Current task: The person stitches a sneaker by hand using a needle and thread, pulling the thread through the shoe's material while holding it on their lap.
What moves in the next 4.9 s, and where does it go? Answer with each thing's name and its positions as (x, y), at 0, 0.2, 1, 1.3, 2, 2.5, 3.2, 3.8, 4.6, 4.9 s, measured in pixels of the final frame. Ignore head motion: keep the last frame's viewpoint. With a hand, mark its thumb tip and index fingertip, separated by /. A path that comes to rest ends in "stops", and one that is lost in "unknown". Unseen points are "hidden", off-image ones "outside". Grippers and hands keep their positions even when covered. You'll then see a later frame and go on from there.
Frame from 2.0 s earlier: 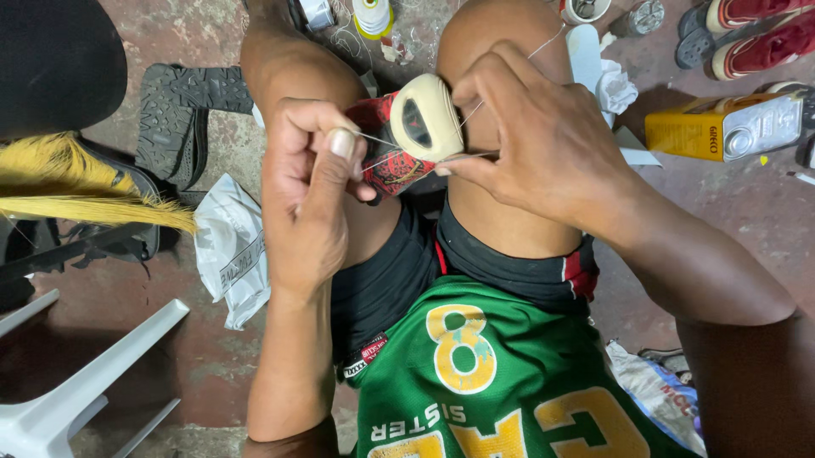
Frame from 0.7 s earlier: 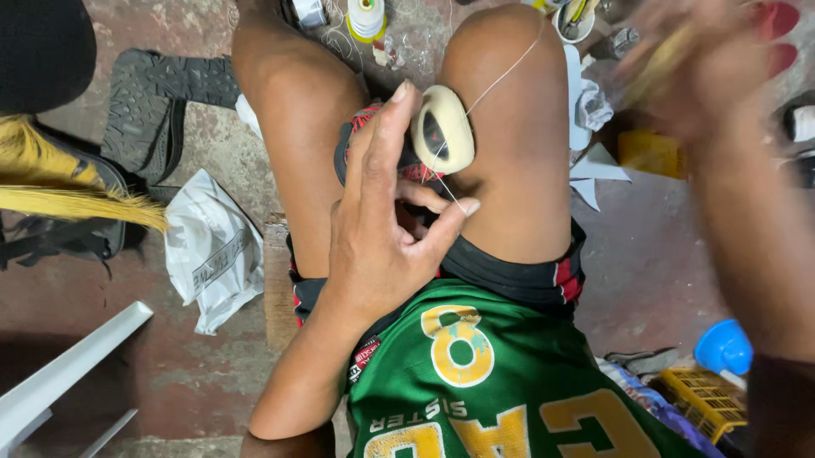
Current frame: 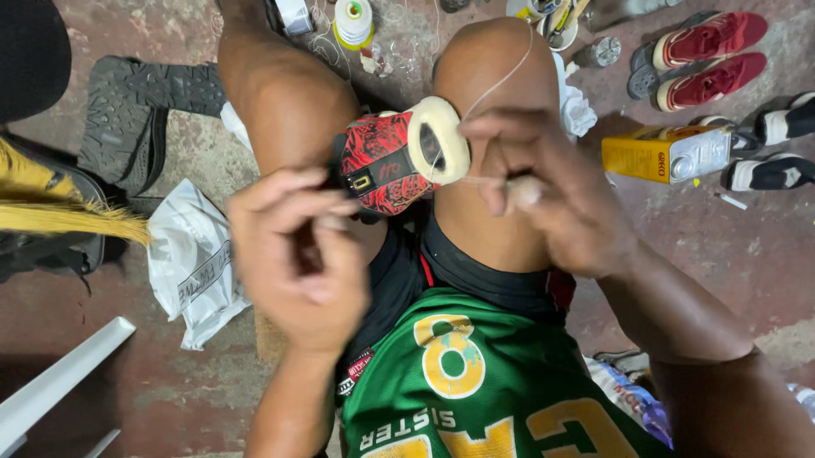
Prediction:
red, black and cream sneaker: (397, 158) (394, 160) (427, 163) (393, 165) (380, 181) (375, 177) (381, 171) (393, 164) (388, 171) (388, 170)
wooden-handled stitching awl: (509, 186) (505, 171) (536, 156) (501, 155) (461, 179) (459, 188) (452, 179) (530, 168) stops
white stitching thread: (484, 97) (484, 87) (515, 76) (329, 208) (366, 211) (358, 206) (445, 139) (335, 182) (341, 195) (301, 160)
left hand: (336, 209)/(333, 181) (350, 195)/(349, 172) (395, 185)/(395, 179) (292, 192)/(321, 199) (334, 193)/(299, 231) (276, 183)/(273, 196) (357, 184)/(327, 205) (343, 180)/(310, 212) (329, 202)/(336, 181) (369, 192)/(351, 185)
right hand: (509, 187)/(472, 125) (461, 206)/(445, 127) (465, 199)/(475, 121) (436, 192)/(433, 119) (406, 207)/(415, 124) (402, 208)/(404, 119) (404, 198)/(409, 115) (521, 204)/(478, 88) (445, 161)/(432, 140) (457, 173)/(463, 157)

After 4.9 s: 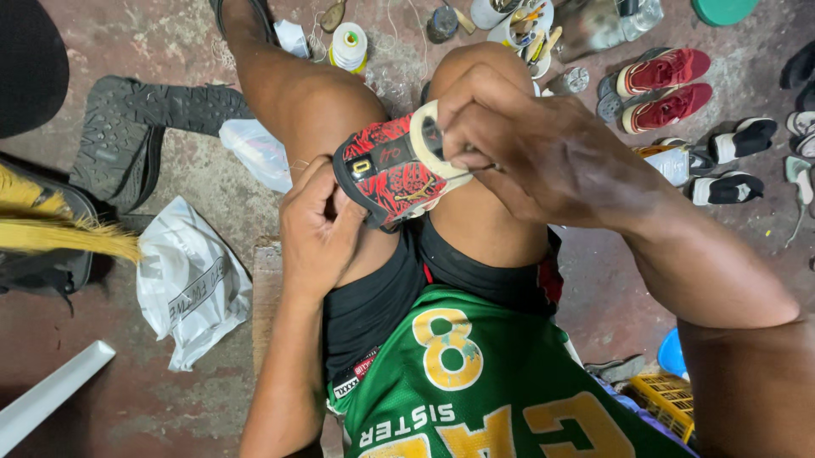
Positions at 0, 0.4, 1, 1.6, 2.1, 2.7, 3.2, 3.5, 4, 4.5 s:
red, black and cream sneaker: (395, 165) (402, 166) (379, 180) (396, 177) (408, 173) (425, 153) (421, 137) (422, 150) (404, 162) (405, 126)
wooden-handled stitching awl: (533, 163) (535, 163) (442, 159) (488, 114) (625, 136) (506, 150) (498, 133) (485, 161) (464, 141) (494, 146)
white stitching thread: (303, 163) (474, 167) (315, 171) (397, 108) (482, 43) (413, 11) (413, 11) (413, 11) (413, 11) (291, 108)
left hand: (373, 189)/(356, 184) (370, 183)/(346, 197) (373, 198)/(346, 217) (359, 198)/(340, 207) (356, 134)/(380, 111) (407, 133)/(424, 122) (403, 104)/(419, 98) (383, 90)/(412, 99) (359, 105)/(384, 107) (224, 140)/(157, 109)
right hand: (462, 166)/(470, 149) (480, 174)/(495, 162) (376, 155)/(420, 171) (433, 95)/(453, 135) (644, 51)/(630, 52) (459, 190)/(458, 83) (462, 145)/(453, 73) (469, 119)/(449, 90) (434, 132)/(427, 87) (449, 174)/(457, 68)

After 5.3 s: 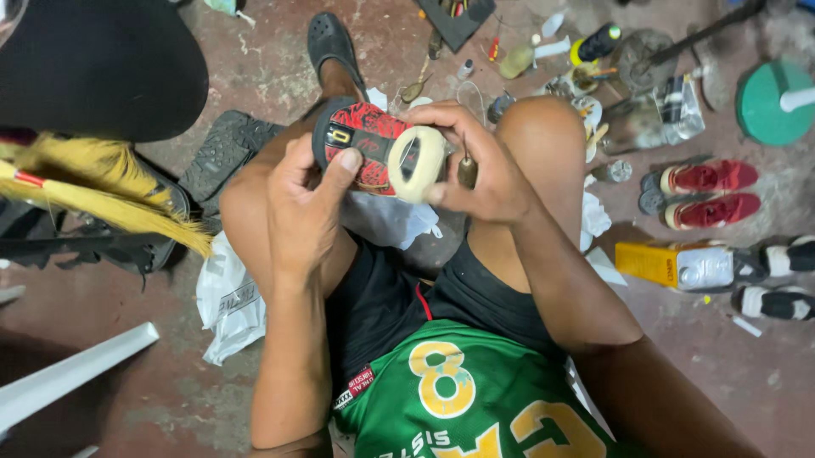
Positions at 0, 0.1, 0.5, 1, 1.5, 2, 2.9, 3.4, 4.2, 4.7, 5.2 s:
red, black and cream sneaker: (379, 150) (393, 143) (466, 124) (497, 106) (494, 115) (487, 124) (480, 120) (466, 116) (447, 121) (441, 123) (443, 126)
wooden-handled stitching awl: (467, 167) (496, 152) (654, 154) (601, 213) (549, 192) (532, 193) hidden hidden (544, 172) (526, 169) (507, 161)
white stitching thread: (469, 95) (419, 149) (480, 92) (447, 177) (461, 97) stops
left hand: (355, 156)/(359, 146) (366, 154)/(368, 141) (445, 139)/(436, 122) (476, 130)/(464, 119) (476, 131)/(475, 128) (476, 148)/(472, 133) (479, 161)/(470, 143) (487, 165)/(483, 145) (476, 164)/(466, 148) (476, 165)/(466, 152) (474, 167)/(463, 154)
right hand: (432, 190)/(417, 120) (460, 157)/(441, 122) (607, 136)/(606, 133) (602, 183)/(592, 172) (538, 193)/(528, 162) (530, 199)/(518, 166) (544, 200)/(529, 153) (563, 225)/(535, 165) (544, 178)/(517, 168) (546, 184)/(521, 165) (547, 196)/(523, 159)

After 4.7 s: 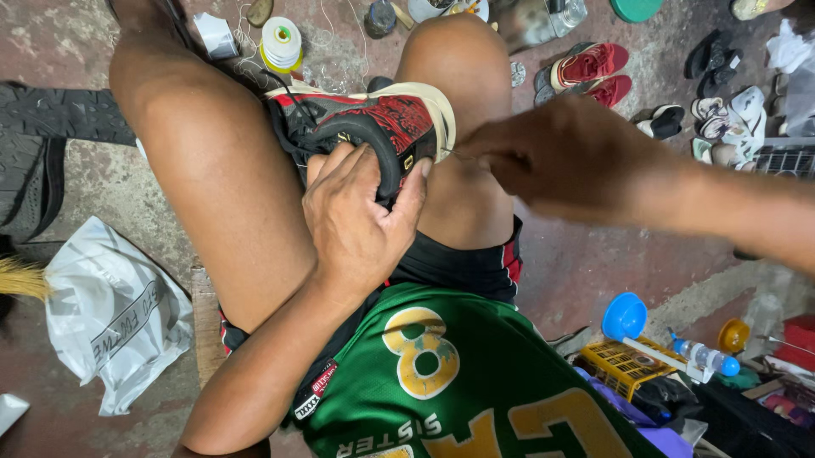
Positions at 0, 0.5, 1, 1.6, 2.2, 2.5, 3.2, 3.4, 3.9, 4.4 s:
red, black and cream sneaker: (372, 130) (376, 132) (366, 126) (368, 123) (364, 127) (366, 127) (362, 127) (373, 126) (382, 131) (397, 135)
wooden-handled stitching awl: (478, 155) (458, 154) (477, 153) (477, 156) (449, 148) (470, 151) (469, 144) (468, 141) hidden hidden
white stitching thread: (346, 28) (346, 28) (346, 28) (346, 28) (346, 28) (346, 28) (389, 133) (400, 160) (406, 206) hidden
left hand: (424, 169)/(409, 155) (422, 171)/(404, 157) (420, 166)/(403, 154) (421, 164)/(404, 151) (418, 169)/(399, 159) (420, 167)/(400, 160) (418, 179)/(397, 158) (364, 187)/(373, 157) (352, 216)/(351, 225) (376, 160)/(388, 164)
right hand: (503, 171)/(469, 149) (511, 190)/(475, 149) (496, 165)/(460, 146) (488, 160)/(459, 151) (493, 171)/(463, 151) (482, 166)/(455, 154) (483, 171)/(457, 153) (504, 166)/(487, 143) (523, 159)/(505, 139) (526, 164)/(485, 138)

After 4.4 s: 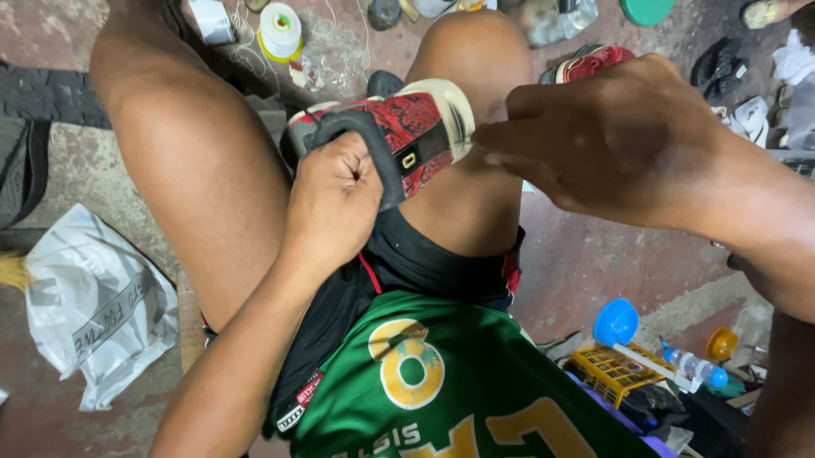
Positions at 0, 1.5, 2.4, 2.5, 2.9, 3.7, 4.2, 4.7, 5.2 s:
red, black and cream sneaker: (395, 134) (373, 137) (373, 138) (372, 136) (392, 129) (390, 119) (383, 121) (381, 132) (363, 149)
wooden-handled stitching awl: hidden hidden hidden hidden hidden (664, 131) (626, 138) (649, 104) (667, 102)
left hand: (372, 158)/(384, 162) (393, 166)/(407, 149) (396, 165)/(411, 142) (395, 164)/(412, 137) (391, 165)/(391, 169) (382, 159)/(399, 165) (395, 157)/(410, 149) (386, 166)/(408, 143) (325, 173)/(336, 180)
right hand: (527, 170)/(486, 141) (479, 177)/(449, 155) (466, 183)/(439, 153) (457, 185)/(439, 154) (462, 173)/(466, 163) (459, 160)/(520, 140) (443, 163)/(480, 146) (454, 171)/(491, 136) (473, 175)/(507, 155)

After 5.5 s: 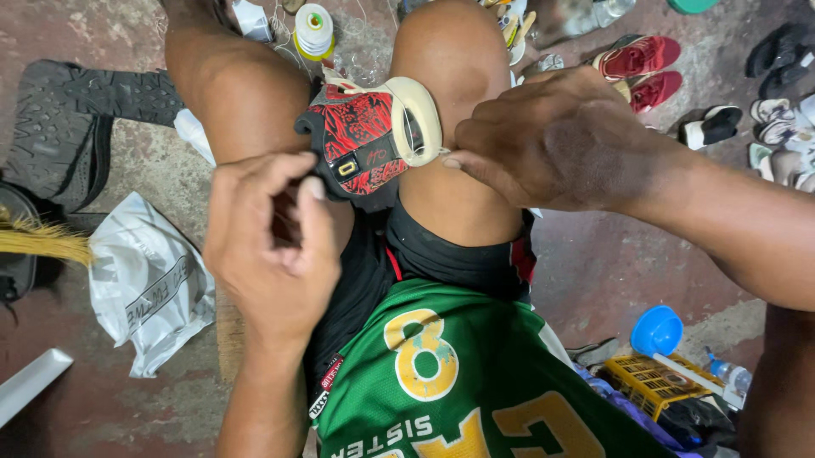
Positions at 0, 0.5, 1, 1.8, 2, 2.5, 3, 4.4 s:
red, black and cream sneaker: (369, 135) (369, 135) (378, 132) (383, 186) (380, 188) (379, 181) (378, 178) (371, 166)
wooden-handled stitching awl: (619, 92) (594, 101) (545, 134) (474, 180) (457, 191) (477, 192) (487, 148) (485, 163)
white stitching thread: (443, 151) (428, 163) (394, 179) (394, 274) (396, 273) (392, 268) (395, 261) (377, 246)
left hand: (310, 180)/(302, 155) (418, 168)/(407, 154) (360, 199)/(350, 179) (367, 314)/(383, 309) (372, 308)/(385, 300) (363, 293)/(378, 292) (365, 283)/(383, 279) (344, 266)/(356, 258)
right hand: (453, 167)/(472, 146) (447, 189)/(468, 167) (452, 102)/(406, 79) (439, 182)/(411, 166) (433, 186)/(421, 175) (453, 194)/(446, 179) (452, 195)/(438, 178) (446, 172)/(452, 149)

